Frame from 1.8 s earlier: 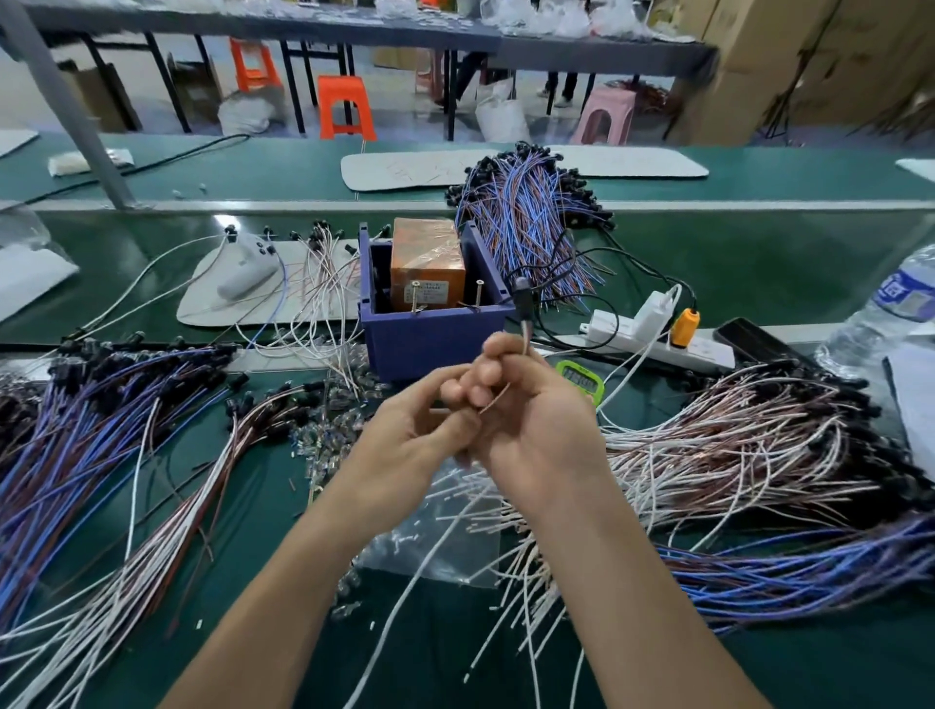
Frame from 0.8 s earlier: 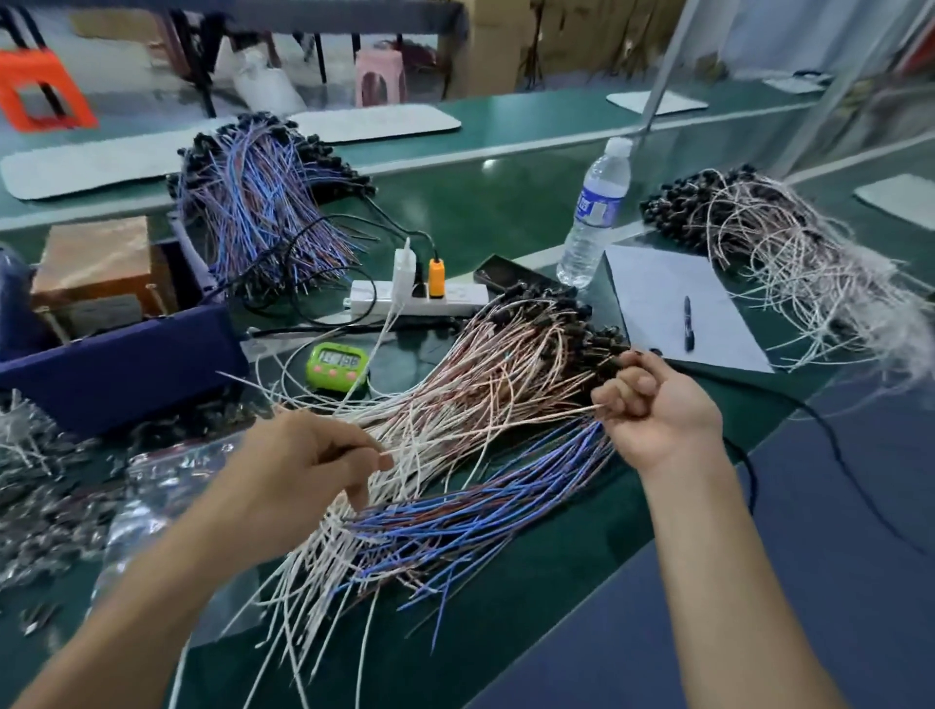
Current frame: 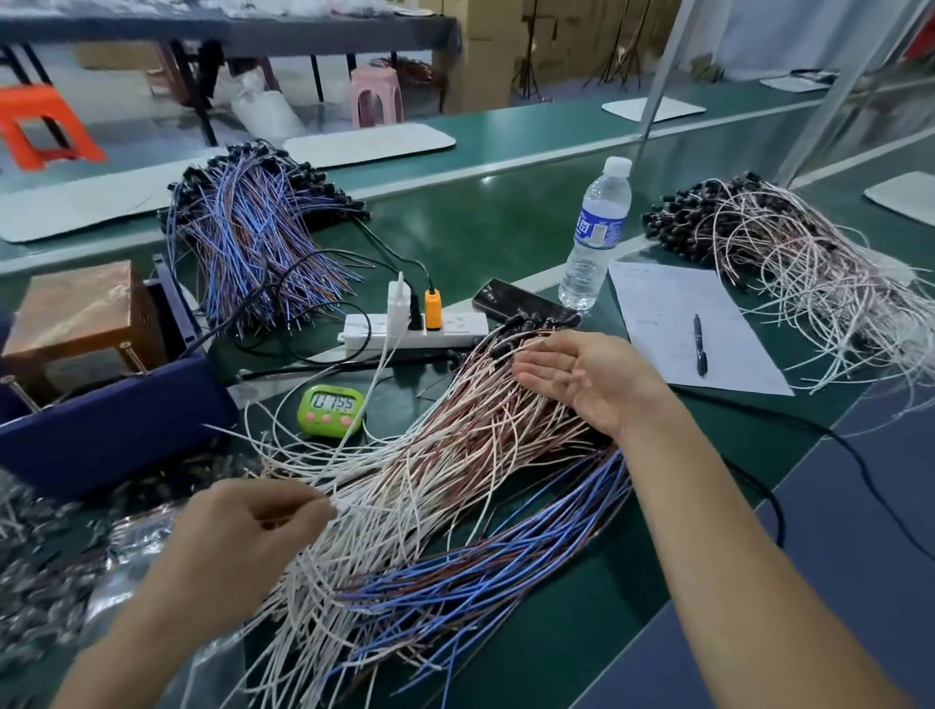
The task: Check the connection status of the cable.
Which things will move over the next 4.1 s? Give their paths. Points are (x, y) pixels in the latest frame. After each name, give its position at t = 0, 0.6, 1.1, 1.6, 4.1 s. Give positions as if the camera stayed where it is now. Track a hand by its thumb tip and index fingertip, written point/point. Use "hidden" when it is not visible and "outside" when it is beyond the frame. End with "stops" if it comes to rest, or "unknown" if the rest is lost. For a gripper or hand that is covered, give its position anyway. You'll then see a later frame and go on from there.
white and brown cable with black socket: (431, 431) (411, 454) hidden hidden hidden
left hand: (332, 507)/(341, 509) (373, 513)/(374, 494) (179, 462)/(190, 454) outside outside
right hand: (544, 343)/(527, 354) (437, 401)/(435, 365) (208, 470)/(178, 485) outside (245, 421)/(218, 493)

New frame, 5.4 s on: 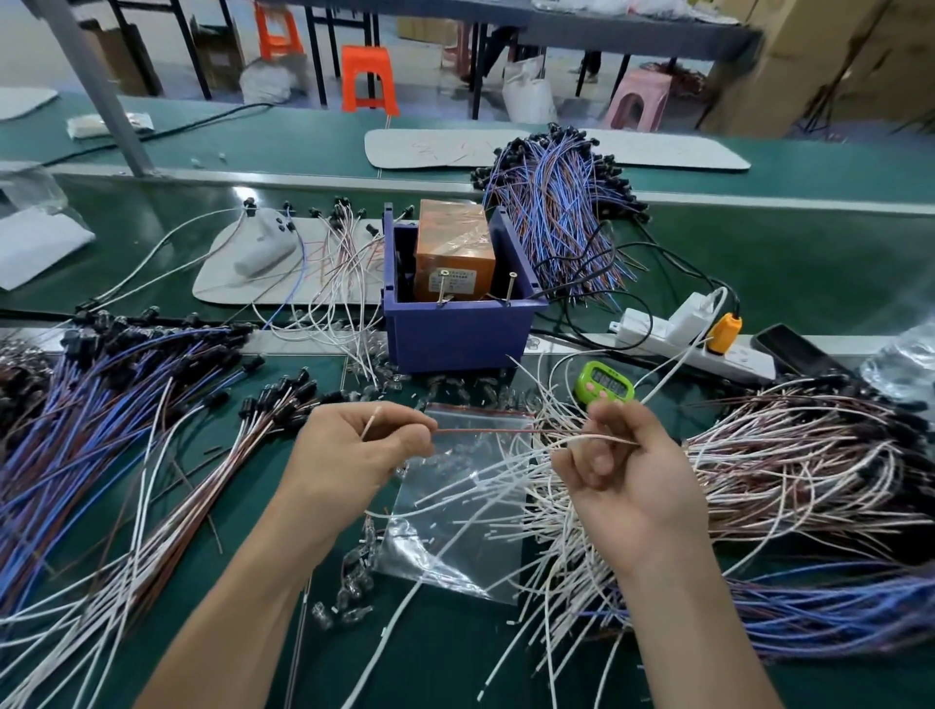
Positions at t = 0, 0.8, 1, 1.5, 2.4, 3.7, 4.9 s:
white and brown cable with black socket: (489, 477) (494, 541) (494, 561) (497, 568) (497, 563) (496, 539) (508, 408)
left hand: (426, 437)/(433, 429) (438, 427)/(444, 415) (435, 421)/(442, 406) (453, 418)/(464, 416) (422, 408)/(442, 383) (432, 445)/(447, 430) (406, 318)/(410, 332)
right hand: (613, 401)/(589, 416) (459, 441)/(462, 471) (467, 433)/(466, 458) (478, 439)/(475, 451) (528, 401)/(528, 414) (508, 420)/(503, 422) (540, 352)/(536, 353)

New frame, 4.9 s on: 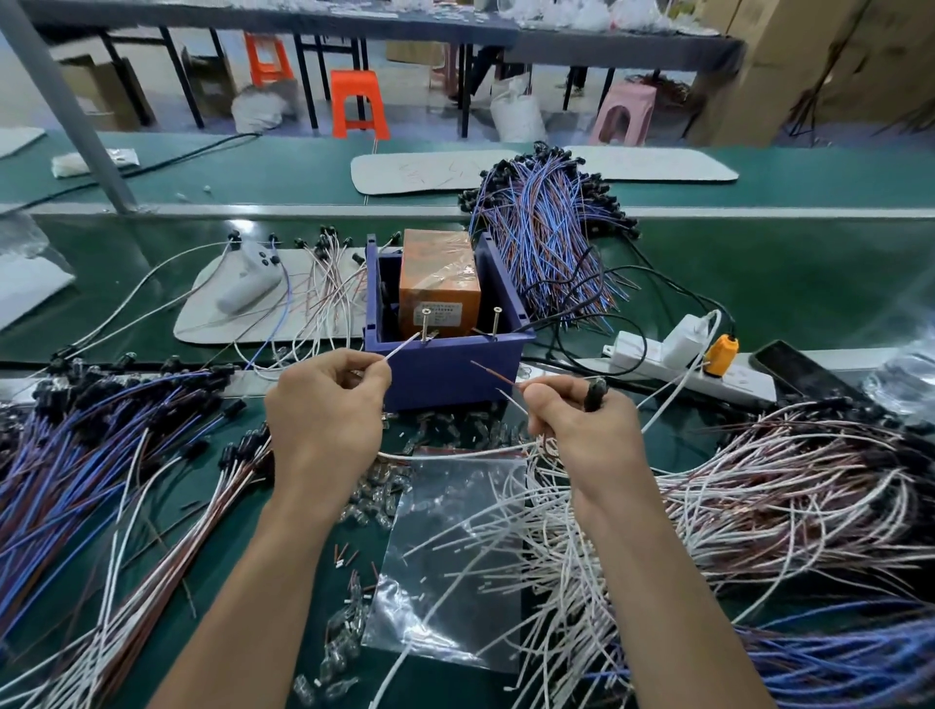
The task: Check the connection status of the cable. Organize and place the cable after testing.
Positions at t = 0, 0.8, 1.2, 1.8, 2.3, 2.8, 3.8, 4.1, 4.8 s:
white and brown cable with black socket: (497, 452) (498, 464) (503, 485) (507, 492) (505, 450) (503, 433) (515, 463) (508, 453) (505, 443)
left hand: (387, 360)/(391, 377) (510, 402)/(506, 374) (505, 408)/(508, 392) (374, 368)/(404, 360) (382, 362)/(388, 367) (373, 353)/(380, 357) (382, 350)/(389, 354) (381, 348)/(387, 355) (376, 350)/(381, 355)
right hand: (529, 390)/(524, 392) (482, 436)/(490, 442) (460, 452)/(468, 466) (541, 393)/(540, 399) (544, 357)/(547, 364) (544, 343)/(544, 350) (545, 387)/(555, 395) (546, 369)/(554, 379) (545, 342)/(547, 356)

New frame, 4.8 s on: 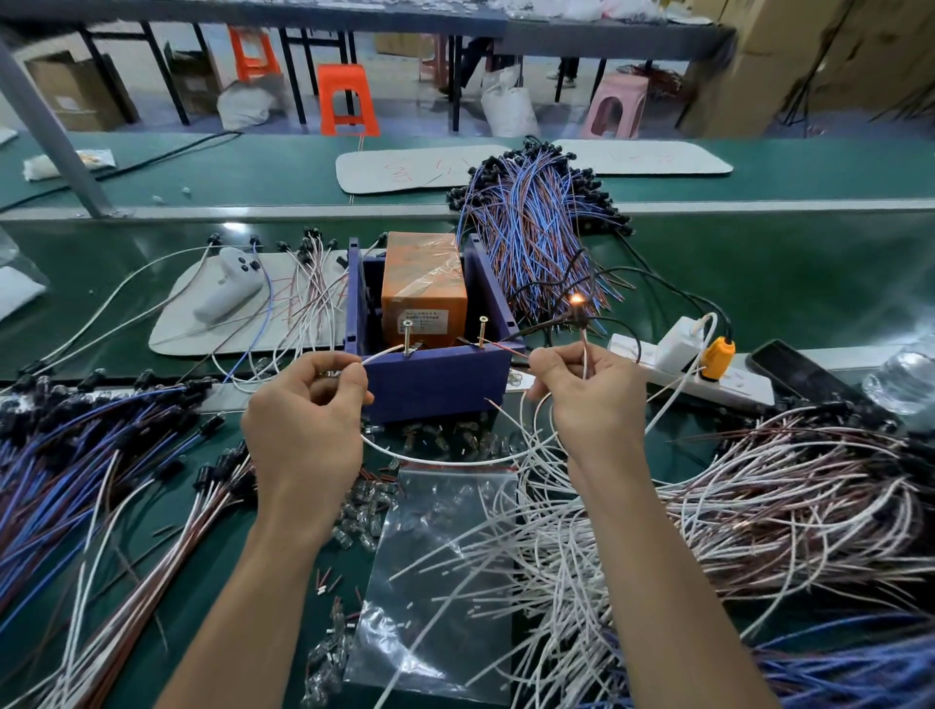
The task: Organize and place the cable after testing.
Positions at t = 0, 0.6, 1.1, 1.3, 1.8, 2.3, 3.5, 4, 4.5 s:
white and brown cable with black socket: (494, 460) (626, 520) (796, 585) (784, 569) (686, 510) (712, 519) hidden hidden hidden
left hand: (356, 364)/(361, 370) (585, 489)/(616, 485) (786, 591)/(791, 601) (717, 552)/(752, 574) (573, 462)/(600, 472) (576, 502)/(602, 501) (186, 530)/(181, 484) (196, 522)/(202, 512) (226, 502)/(211, 475)
right hand: (535, 352)/(536, 367) (705, 429)/(656, 505) (892, 471)/(902, 559) (922, 459)/(878, 517) (809, 489)/(804, 513) (880, 460)/(854, 511) (277, 487)/(238, 489) (236, 490)/(241, 485) (249, 410)/(248, 401)

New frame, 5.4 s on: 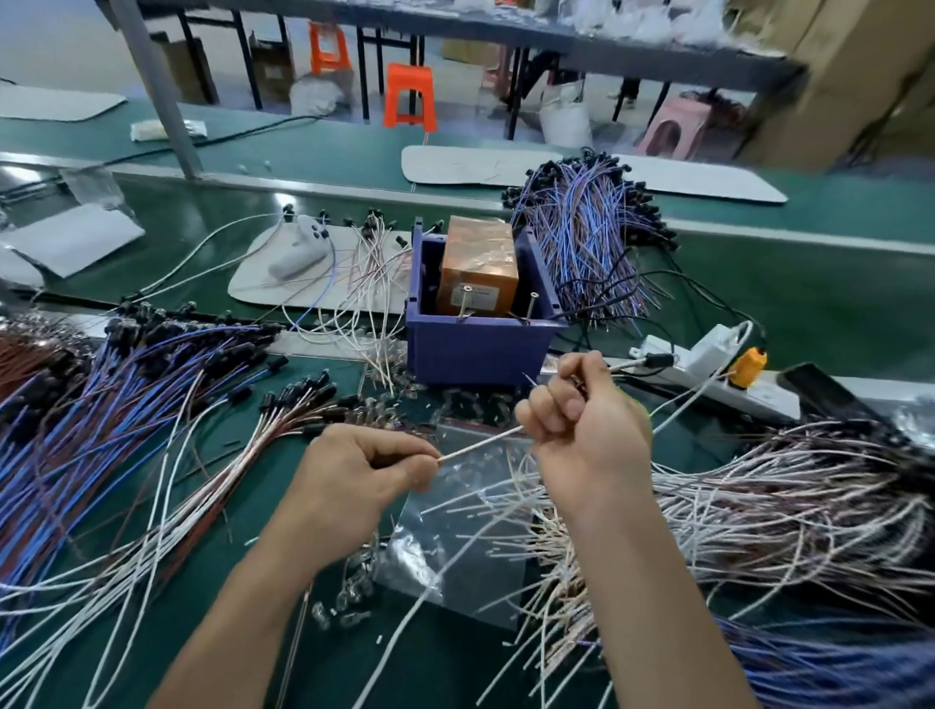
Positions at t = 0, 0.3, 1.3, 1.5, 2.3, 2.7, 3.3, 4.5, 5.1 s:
white and brown cable with black socket: (475, 444) (505, 437) (529, 454) (535, 447) (455, 425) (447, 417) (433, 412) (543, 444) (561, 420)
left hand: (434, 463)/(445, 460) (397, 461)/(402, 445) (539, 493)/(519, 465) (535, 471)/(529, 461) (497, 415)/(516, 424) (493, 407)/(505, 443) (519, 456)/(523, 447) (372, 361)/(377, 343) (416, 365)/(424, 347)
right hand: (585, 354)/(563, 370) (651, 354)/(631, 370) (666, 388)/(653, 400) (652, 383)/(642, 395) (582, 402)/(542, 416) (527, 419)/(533, 445) (483, 425)/(479, 425) (632, 294)/(584, 308) (605, 307)/(578, 316)

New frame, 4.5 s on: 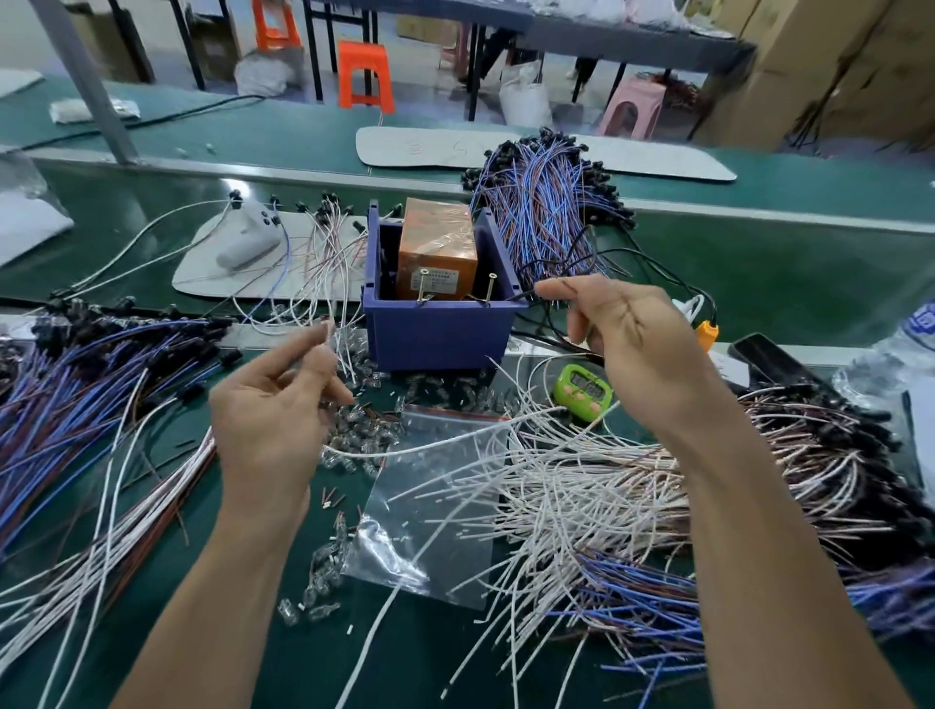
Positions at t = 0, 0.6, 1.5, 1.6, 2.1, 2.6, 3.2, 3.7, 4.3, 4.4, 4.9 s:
white and brown cable with black socket: (504, 424) (523, 399) (516, 401) (516, 401) (513, 409) (442, 432) (444, 430) (680, 448) (668, 456) (661, 449) hidden
left hand: (327, 350)/(331, 331) (375, 352)/(381, 333) (365, 357)/(370, 343) (365, 355)/(370, 342) (364, 359)/(367, 345) (296, 366)/(301, 363) (439, 442)/(446, 421) (634, 482)/(622, 484) (620, 462)/(621, 456) (603, 445)/(614, 437) (467, 374)/(483, 370)
right hand: (585, 270)/(540, 286) (561, 285)/(535, 295) (529, 285)/(537, 296) (527, 286)/(537, 297) (530, 300)/(543, 310) (453, 424)/(472, 430) (447, 430)/(451, 430) (774, 430)/(747, 416) (805, 446)/(765, 421) (786, 438)/(755, 403) (504, 379)/(487, 351)

